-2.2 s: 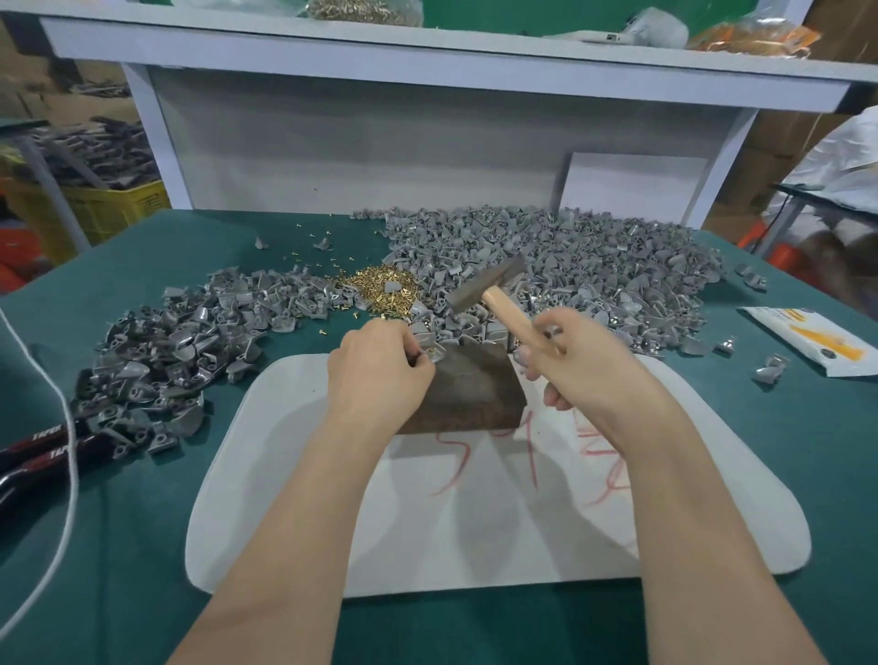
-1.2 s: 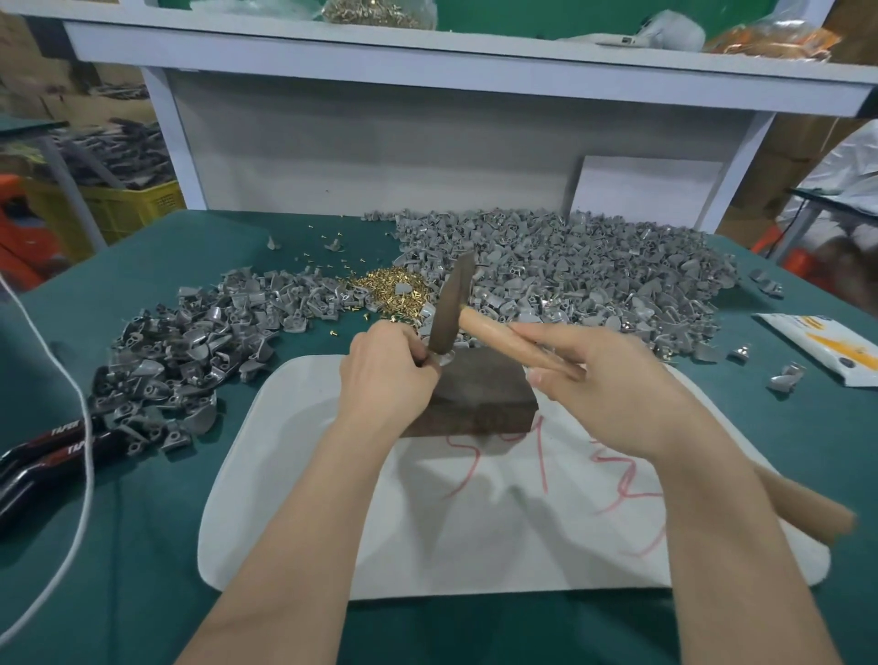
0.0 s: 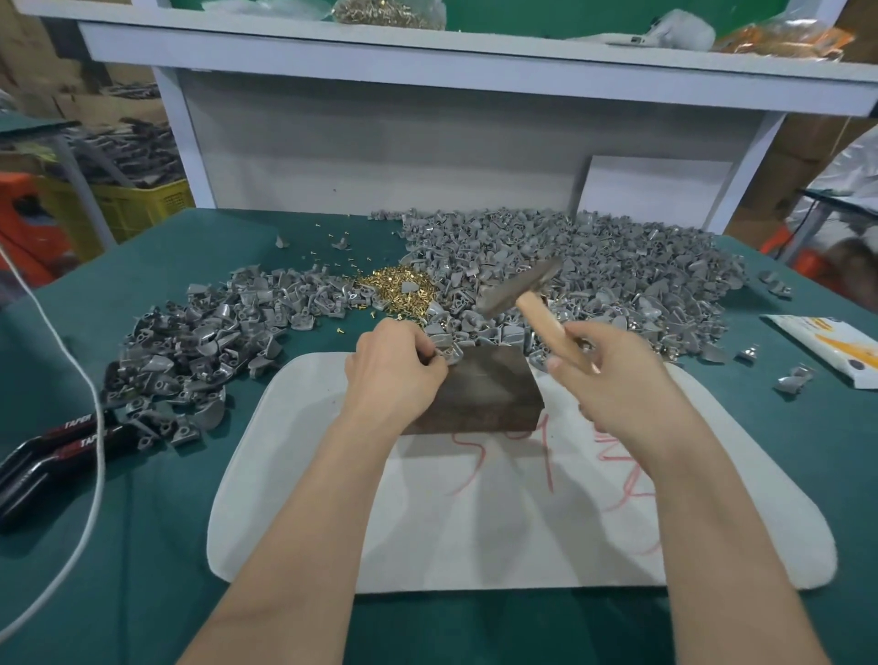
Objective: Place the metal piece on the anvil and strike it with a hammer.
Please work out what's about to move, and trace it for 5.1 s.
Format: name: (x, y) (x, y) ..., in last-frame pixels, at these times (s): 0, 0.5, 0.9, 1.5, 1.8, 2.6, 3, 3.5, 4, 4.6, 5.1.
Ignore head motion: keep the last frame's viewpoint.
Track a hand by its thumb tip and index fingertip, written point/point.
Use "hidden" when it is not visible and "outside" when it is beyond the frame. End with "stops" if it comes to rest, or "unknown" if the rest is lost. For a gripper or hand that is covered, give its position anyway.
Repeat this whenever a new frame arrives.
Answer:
wooden-handled hammer: (549, 329) (515, 338) (614, 431) (614, 431) (614, 431) (614, 431) (614, 431) (531, 348) (539, 300) (527, 337) (532, 320)
small gray metal piece: (450, 354) (467, 360) (460, 359) (458, 360) (462, 356) (460, 354) (461, 356) (467, 359) (446, 352) stops
left hand: (437, 353)/(439, 367) (457, 360)/(457, 363) (457, 362)/(456, 359) (449, 354)/(451, 357) (452, 353)/(450, 361) (451, 355)/(453, 359) (453, 356)/(454, 362) (453, 357)/(453, 364) (436, 353)/(435, 358) stops
right hand: (547, 352)/(543, 326) (521, 341)/(523, 343) (458, 356)/(461, 353) (471, 346)/(470, 333) (470, 341)/(461, 350) (466, 345)/(461, 354) (470, 346)/(461, 352) (542, 359)/(560, 390) (550, 321)/(532, 281) (538, 351)/(507, 316) (547, 339)/(523, 297)

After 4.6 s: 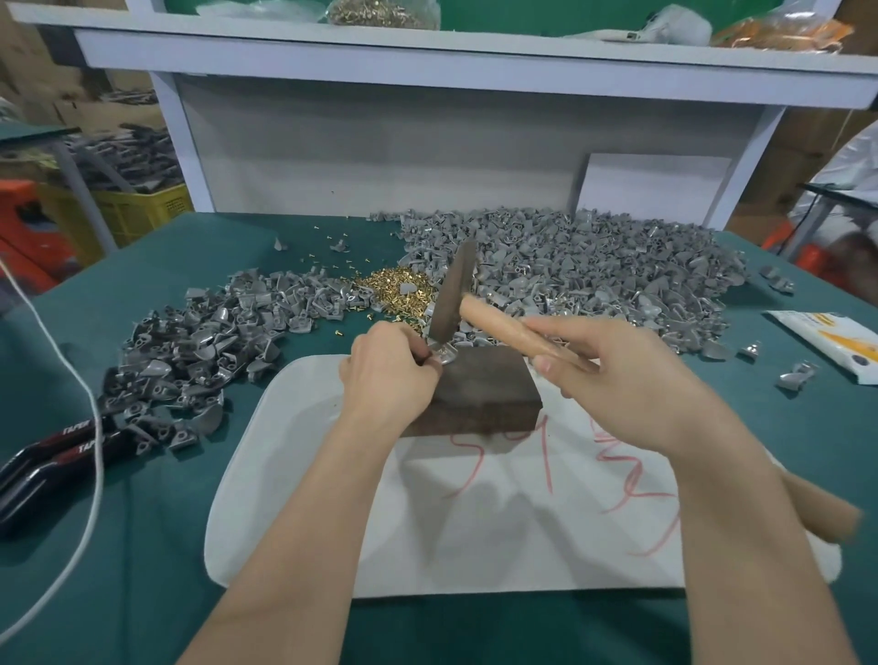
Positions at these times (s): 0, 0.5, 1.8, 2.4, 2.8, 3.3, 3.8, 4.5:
wooden-handled hammer: (521, 337) (527, 320) (606, 441) stops
small gray metal piece: (444, 354) (443, 352) (461, 354) (459, 360) (462, 355) (458, 359) (463, 354) (460, 351)
left hand: (434, 354)/(434, 358) (432, 353)/(434, 359) (455, 360)/(451, 368) (450, 360)/(455, 359) (452, 358)/(454, 362) (448, 355)/(451, 361) (446, 353)/(449, 367) (453, 349)/(453, 349)
right hand: (535, 351)/(503, 316) (544, 338)/(519, 297) (469, 349)/(470, 350) (470, 341)/(469, 336) (472, 347)/(463, 347) (473, 350)/(471, 339) (495, 341)/(471, 322) (472, 354)/(460, 342)

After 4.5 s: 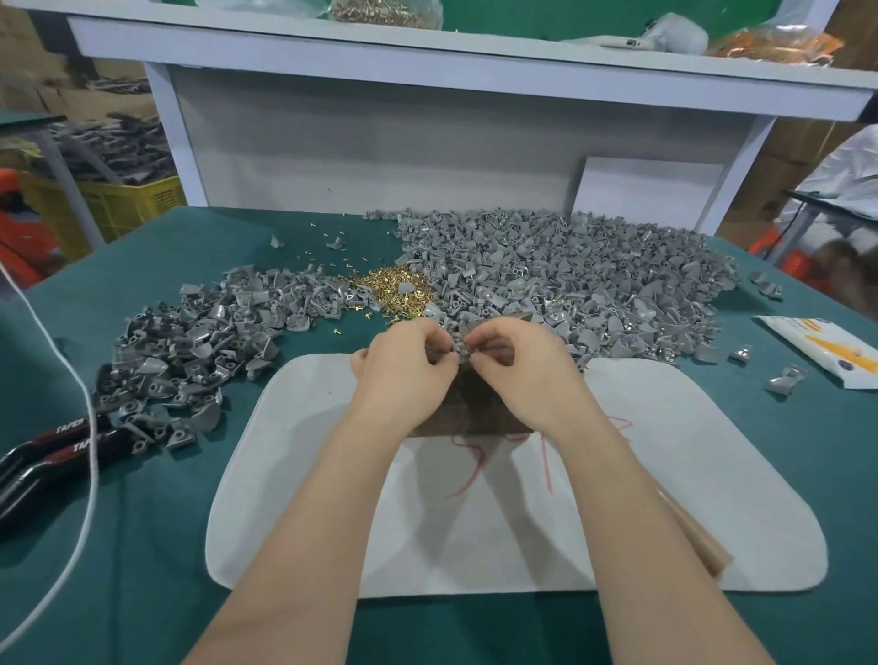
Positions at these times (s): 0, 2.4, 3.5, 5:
small gray metal piece: hidden (276, 286) (293, 290) (467, 355)
left hand: (454, 350)/(454, 350) (279, 289)/(272, 265) (280, 293)/(285, 287) (457, 355)/(466, 351)
right hand: (473, 356)/(462, 343) (330, 296)/(325, 302) (335, 286)/(325, 276) (478, 339)/(466, 340)

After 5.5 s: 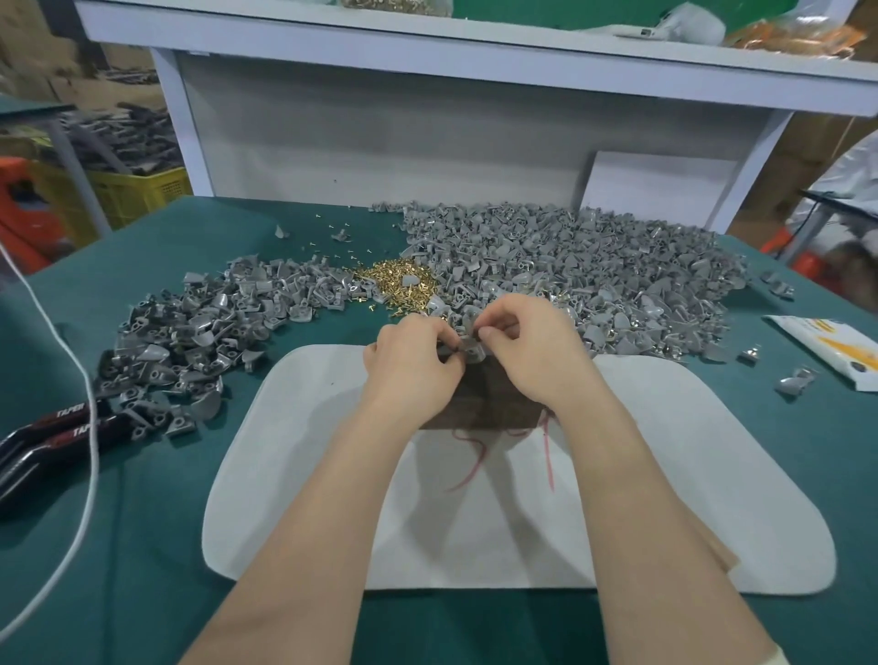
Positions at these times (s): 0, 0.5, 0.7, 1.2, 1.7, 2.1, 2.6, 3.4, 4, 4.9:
small gray metal piece: (471, 347) (468, 325) (464, 326) (464, 331) (461, 339) (466, 352) stops
left hand: (460, 349)/(466, 344) (468, 329)/(475, 324) (462, 324)/(471, 328) (463, 325)/(469, 327) (470, 343)/(463, 330) (457, 351)/(467, 348) (456, 352)/(463, 351) stops
right hand: (483, 328)/(471, 327) (478, 326)/(471, 309) (472, 322)/(469, 314) (472, 318)/(469, 324) (484, 332)/(476, 337) (470, 342)/(469, 348) (469, 347)/(470, 350) (475, 340)/(466, 351) (468, 343)/(465, 348) (471, 343)/(466, 343)

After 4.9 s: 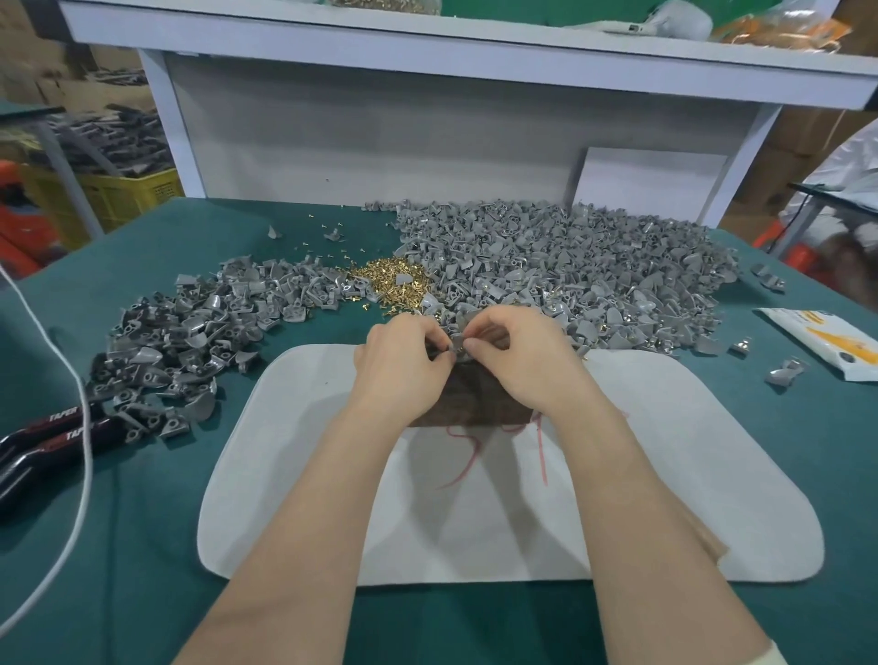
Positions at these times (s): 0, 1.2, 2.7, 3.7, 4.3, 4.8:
wooden-handled hammer: (683, 513) (541, 368) (512, 297) (523, 339) (584, 419) (584, 419)
small gray metal piece: (458, 348) (459, 350) (431, 342) (445, 343) hidden hidden
left hand: (452, 349)/(455, 351) (446, 350)/(451, 354) (421, 341)/(424, 348) (430, 337)/(435, 348) (369, 290)/(366, 272) (309, 240)/(301, 208)
right hand: (463, 340)/(459, 340) (543, 340)/(554, 364) (518, 329)/(492, 262) (527, 353)/(527, 344) (493, 286)/(498, 253) unknown

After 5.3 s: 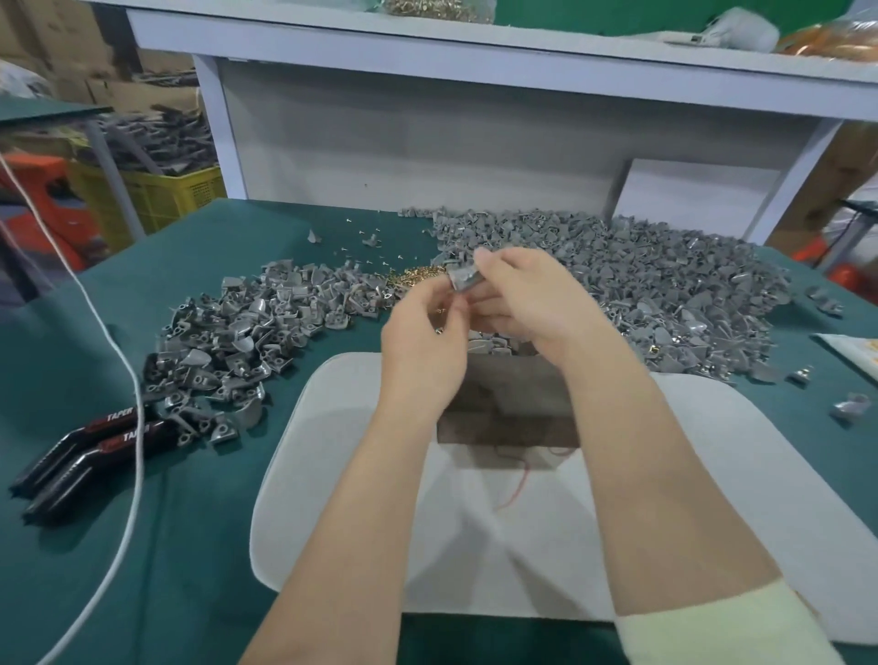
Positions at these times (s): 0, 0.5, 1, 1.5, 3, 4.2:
small gray metal piece: (464, 277) (436, 290) (442, 288) (515, 332) (512, 359) (511, 368)
left hand: (459, 298)/(466, 278) (433, 296)/(430, 276) (439, 290)/(441, 280) (518, 336)/(513, 330) (507, 369)/(512, 358) (515, 378)/(492, 369)
right hand: (471, 251)/(457, 279) (458, 299)/(457, 305) (448, 316)/(453, 321) (537, 289)/(519, 288) (521, 347)/(511, 345) (527, 338)/(516, 339)

